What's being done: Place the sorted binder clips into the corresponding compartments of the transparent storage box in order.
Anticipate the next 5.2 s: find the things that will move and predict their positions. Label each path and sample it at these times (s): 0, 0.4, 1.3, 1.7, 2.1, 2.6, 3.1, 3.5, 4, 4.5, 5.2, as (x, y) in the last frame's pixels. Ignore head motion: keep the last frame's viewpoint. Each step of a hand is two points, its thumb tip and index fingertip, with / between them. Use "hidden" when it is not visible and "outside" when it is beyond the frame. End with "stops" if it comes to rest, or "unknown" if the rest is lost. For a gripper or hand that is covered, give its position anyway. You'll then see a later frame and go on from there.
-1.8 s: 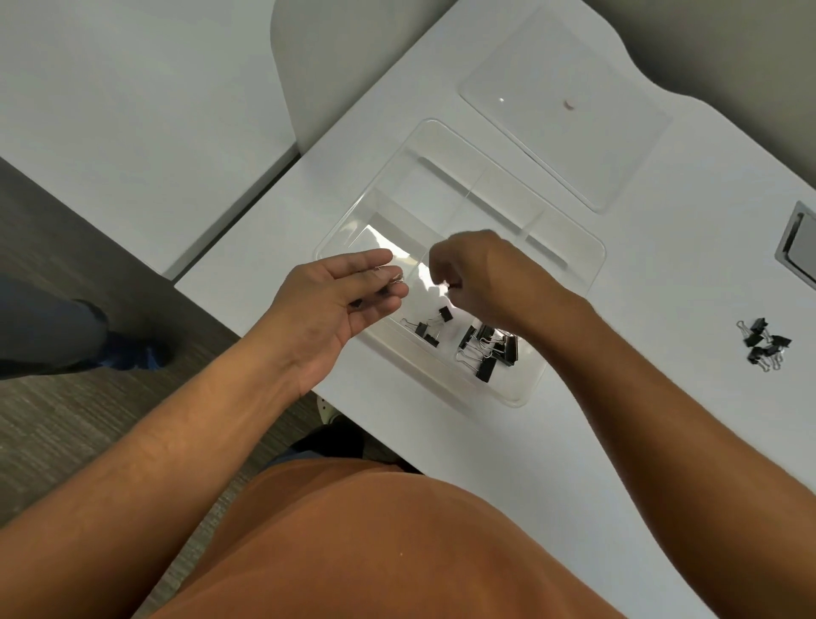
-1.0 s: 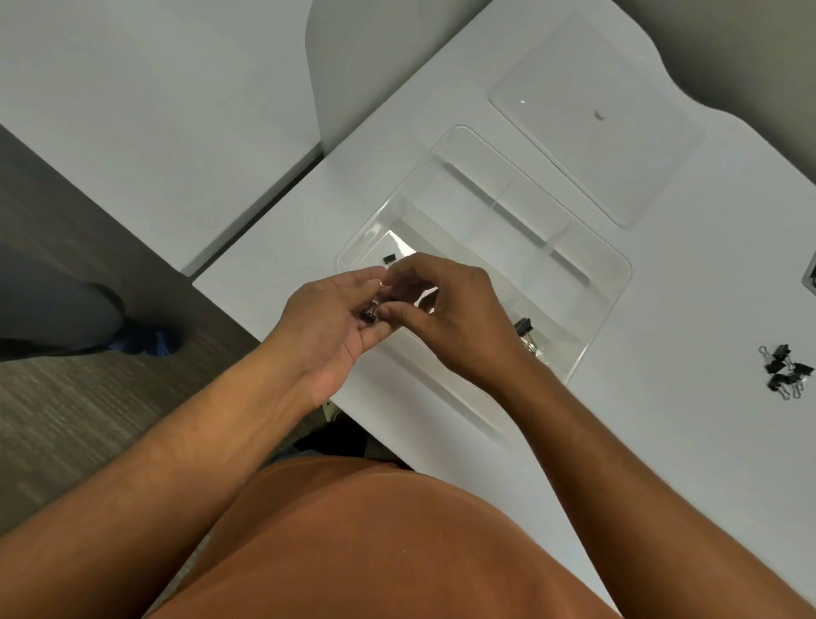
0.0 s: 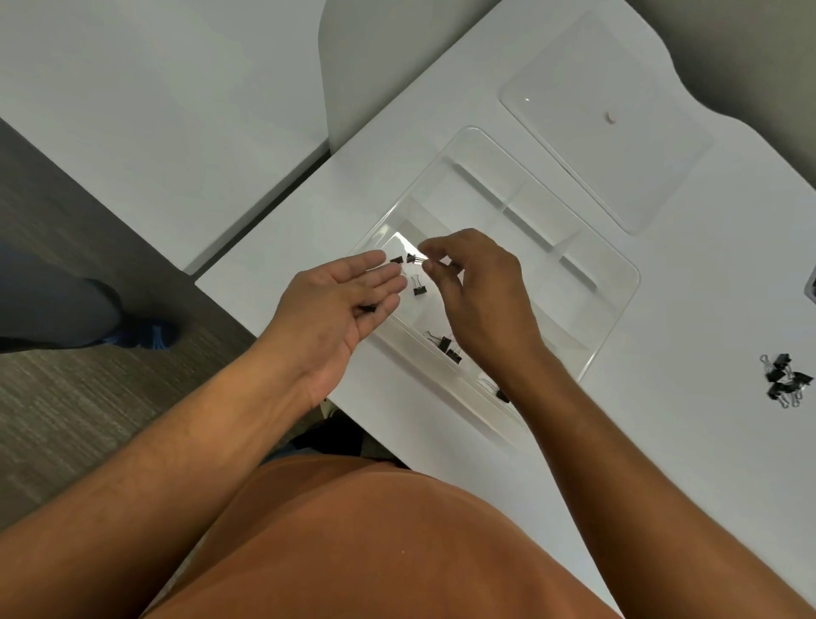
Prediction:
small black binder clip: hidden hidden hidden outside outside outside outside outside outside (788, 378) (748, 393)
small black binder clip: hidden hidden hidden (810, 397) (810, 397) (810, 397) (810, 397) (810, 397) (782, 395) hidden hidden
small black binder clip: hidden hidden hidden (796, 384) (796, 384) (768, 398) hidden hidden hidden hidden hidden
small black binder clip: hidden hidden hidden (796, 400) (796, 400) (751, 419) (736, 431) (722, 442) (683, 434) (682, 434) (630, 383)
left hand: (379, 297)/(385, 262) (359, 240)/(397, 253) (542, 350)/(574, 354) (720, 453)/(749, 460) (741, 425)/(770, 420) (746, 395)/(752, 384) (781, 421)/(779, 415) (760, 449)/(778, 453) (728, 441)/(720, 440) (727, 472)/(730, 452) (686, 424)/(690, 403)
right hand: (430, 260)/(423, 247) (370, 300)/(367, 282) (631, 374)/(627, 363) (729, 474)/(724, 462) (791, 442)/(788, 424) (757, 426)/(760, 414) outside/(814, 439) (782, 446)/(782, 444) (785, 399)/(786, 387) (784, 401)/(772, 378) (740, 390)/(745, 382)

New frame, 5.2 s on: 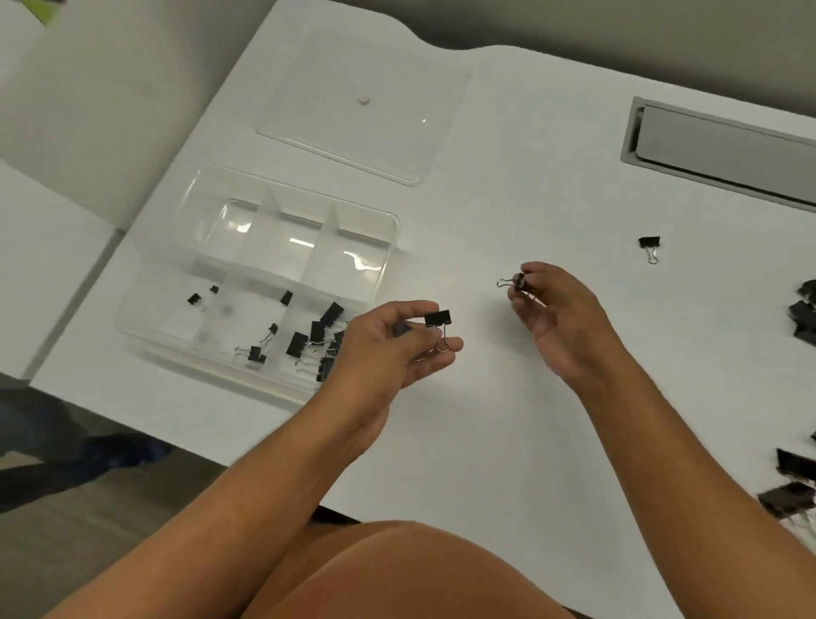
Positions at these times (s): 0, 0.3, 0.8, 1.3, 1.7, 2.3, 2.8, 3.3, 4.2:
small black binder clip: (520, 282) (344, 285) (216, 236) hidden hidden hidden hidden hidden hidden
small black binder clip: (649, 243) (649, 243) (649, 243) (649, 243) (649, 243) (649, 243) (649, 243) (649, 243) (595, 299)
small black binder clip: (437, 319) (322, 275) (236, 220) stops
left hand: (433, 335)/(437, 314) (289, 281)/(295, 262) (183, 218)/(194, 193) (143, 238)/(122, 208) (172, 205)/(181, 179) (203, 246)/(220, 225) (459, 285)/(483, 262) (615, 284)/(629, 254) (545, 290)/(558, 281)
right hand: (526, 282)/(522, 273) (353, 284)/(353, 274) (230, 227)/(229, 226) (218, 195)/(206, 188) (194, 219)/(191, 207) (269, 248)/(247, 238) (485, 288)/(482, 267) (646, 271)/(657, 250) (601, 310)/(598, 285)

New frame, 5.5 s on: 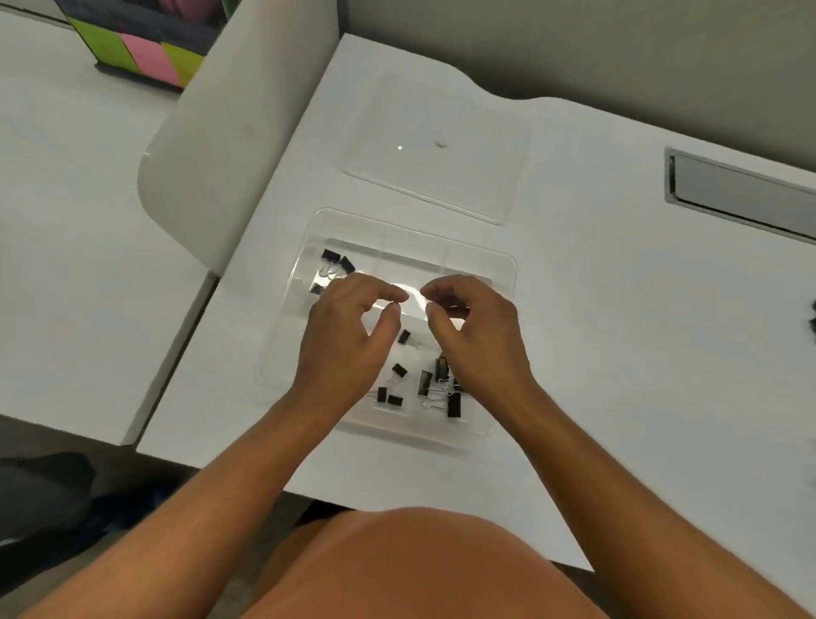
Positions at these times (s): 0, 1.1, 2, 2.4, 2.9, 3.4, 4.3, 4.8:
large black binder clip: outside outside (802, 453) outside (672, 404) (433, 289) (404, 280) (404, 280)
large black binder clip: outside outside outside outside (702, 434) (512, 386) (419, 283) (419, 283)
left hand: (390, 306)/(405, 298) outside outside outside (727, 399)/(722, 404) (469, 302)/(441, 262) (404, 318)/(412, 283) (685, 404)/(704, 380)
right hand: (434, 307)/(423, 292) outside outside outside (744, 416)/(718, 419) (531, 366)/(521, 362) (473, 273)/(466, 267) (700, 409)/(699, 394)

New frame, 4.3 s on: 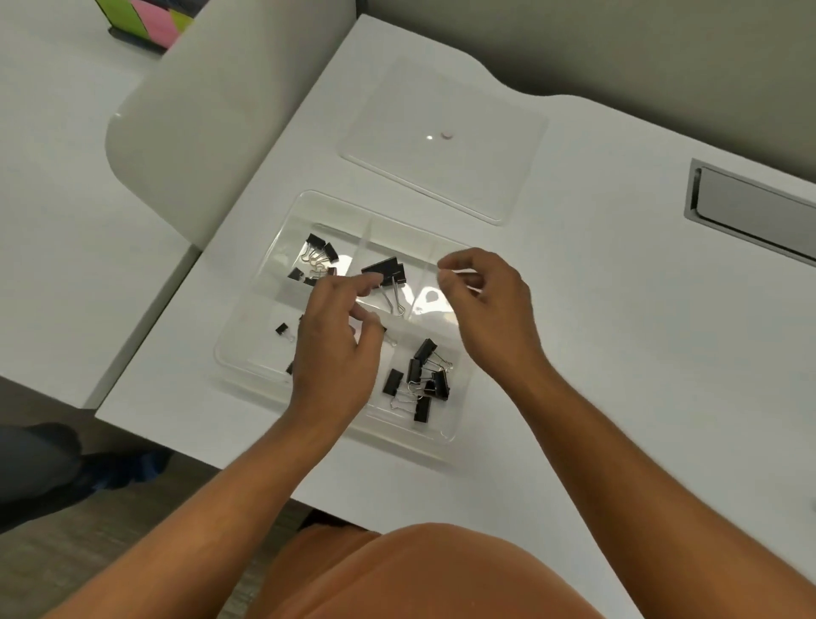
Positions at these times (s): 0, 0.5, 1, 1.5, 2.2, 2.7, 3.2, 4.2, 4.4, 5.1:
large black binder clip: outside outside outside outside (804, 485) (705, 442) (436, 268) hidden hidden hidden
large black binder clip: outside outside outside outside outside (739, 464) (501, 367) hidden hidden hidden
left hand: (367, 311)/(379, 275) (665, 437)/(689, 413) (815, 542)/outside (812, 532)/outside outside/(809, 486) (728, 455)/(714, 431) (452, 277)/(431, 246) (472, 375)/(491, 374) (607, 400)/(626, 396) (724, 506)/(718, 434)
right hand: (447, 271)/(441, 264) (683, 444)/(684, 428) (813, 515)/outside (811, 528)/outside outside (765, 458)/(726, 449) (517, 347)/(490, 352) (501, 328)/(488, 311) (619, 388)/(618, 380) outside

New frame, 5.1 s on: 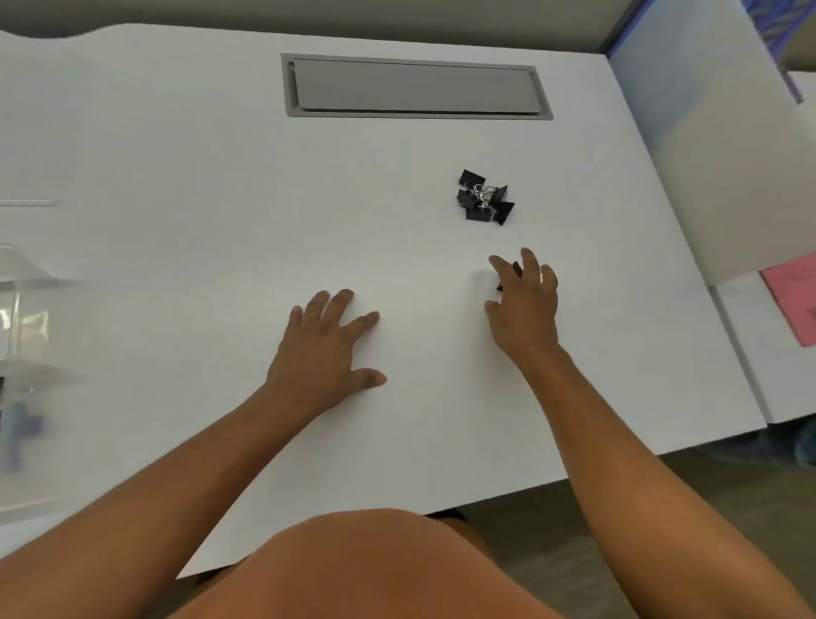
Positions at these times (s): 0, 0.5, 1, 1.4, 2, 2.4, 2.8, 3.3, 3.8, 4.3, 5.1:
large black binder clip: (513, 273) (344, 286) outside outside outside stops
medium black binder clip: (502, 212) (502, 212) (502, 212) (502, 212) (502, 212) (502, 212) (502, 212) (523, 240) hidden hidden (546, 297)
medium black binder clip: (467, 199) (467, 199) (467, 199) (467, 199) (467, 199) (467, 199) (467, 199) (472, 208) (454, 220) (454, 246) (435, 265)
medium black binder clip: (497, 195) (497, 195) (497, 195) (497, 195) (497, 195) (497, 195) (497, 195) (497, 195) (501, 208) (503, 235) hidden
left hand: (385, 372)/(373, 309) (323, 381)/(317, 315) outside outside (49, 346)/(57, 313) (342, 313)/(347, 283) (459, 250)/(459, 228) (480, 209)/(474, 202) (459, 233)/(462, 214) (473, 252)/(458, 237) (465, 262)/(456, 261)
right hand: (498, 305)/(496, 266) (335, 298)/(332, 273) outside outside (52, 274)/(37, 240) (374, 273)/(370, 255) (500, 231)/(512, 196) (511, 245)/(519, 224) (501, 202)/(512, 202) (490, 231)/(512, 230) (550, 281)/(531, 263)

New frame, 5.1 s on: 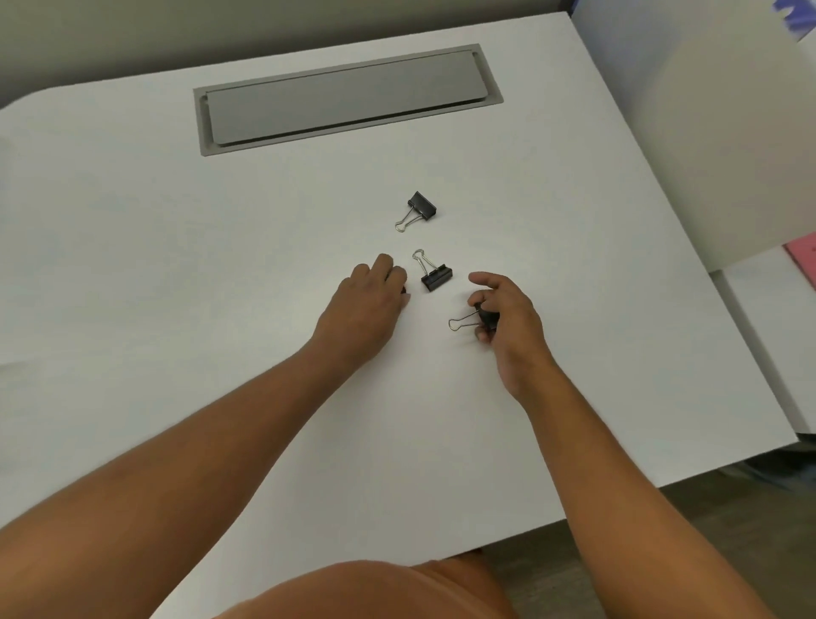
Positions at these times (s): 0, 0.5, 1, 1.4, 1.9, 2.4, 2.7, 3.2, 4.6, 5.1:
medium black binder clip: (422, 206) (422, 206) (422, 206) (422, 206) (422, 206) (422, 206) (422, 206) (422, 206) (335, 271) outside
medium black binder clip: (488, 319) (461, 279) (354, 347) (243, 416) outside outside hidden hidden hidden hidden
medium black binder clip: (347, 305) (333, 322) (271, 369) (93, 419) outside outside outside hidden hidden hidden
medium black binder clip: (437, 277) (437, 277) (420, 282) (206, 383) outside outside outside hidden hidden hidden
left hand: (397, 289)/(390, 287) (323, 304)/(344, 310) (269, 338)/(285, 351) (62, 385)/(102, 391) outside outside outside outside (316, 429)/(309, 332) outside
right hand: (488, 302)/(470, 282) (439, 289)/(442, 247) (407, 299)/(415, 274) (197, 392)/(195, 376) outside outside outside outside (320, 273)/(325, 262) outside

